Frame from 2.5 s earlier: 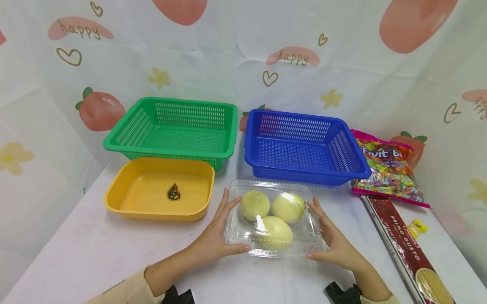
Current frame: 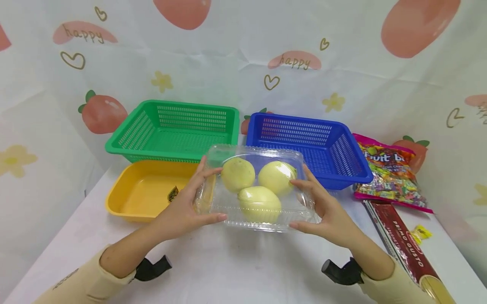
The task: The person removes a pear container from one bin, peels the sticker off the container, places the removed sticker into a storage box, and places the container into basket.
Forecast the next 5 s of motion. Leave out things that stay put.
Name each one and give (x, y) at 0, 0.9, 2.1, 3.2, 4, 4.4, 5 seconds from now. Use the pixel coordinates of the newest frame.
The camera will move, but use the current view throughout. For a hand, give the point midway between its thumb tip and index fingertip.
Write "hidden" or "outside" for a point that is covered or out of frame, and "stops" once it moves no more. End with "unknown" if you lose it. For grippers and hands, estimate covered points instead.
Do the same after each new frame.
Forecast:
clear plastic container of pears: (256, 187) (221, 136) (188, 113) (188, 131) (186, 134) stops
left hand: (221, 193) (186, 130) (158, 93) (161, 111) (157, 116) (157, 119) (156, 127)
right hand: (290, 203) (253, 142) (217, 99) (216, 117) (213, 120) (210, 123) (205, 130)

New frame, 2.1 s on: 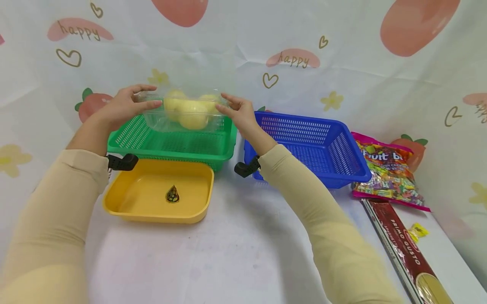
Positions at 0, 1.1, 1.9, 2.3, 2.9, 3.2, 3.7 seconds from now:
clear plastic container of pears: (186, 111) (186, 130) (184, 133) (182, 136) (182, 134) (185, 133) hidden
left hand: (155, 91) (158, 109) (155, 115) (154, 117) (153, 125) (154, 130) unknown
right hand: (216, 98) (214, 115) (211, 119) (209, 122) (203, 129) (201, 134) unknown

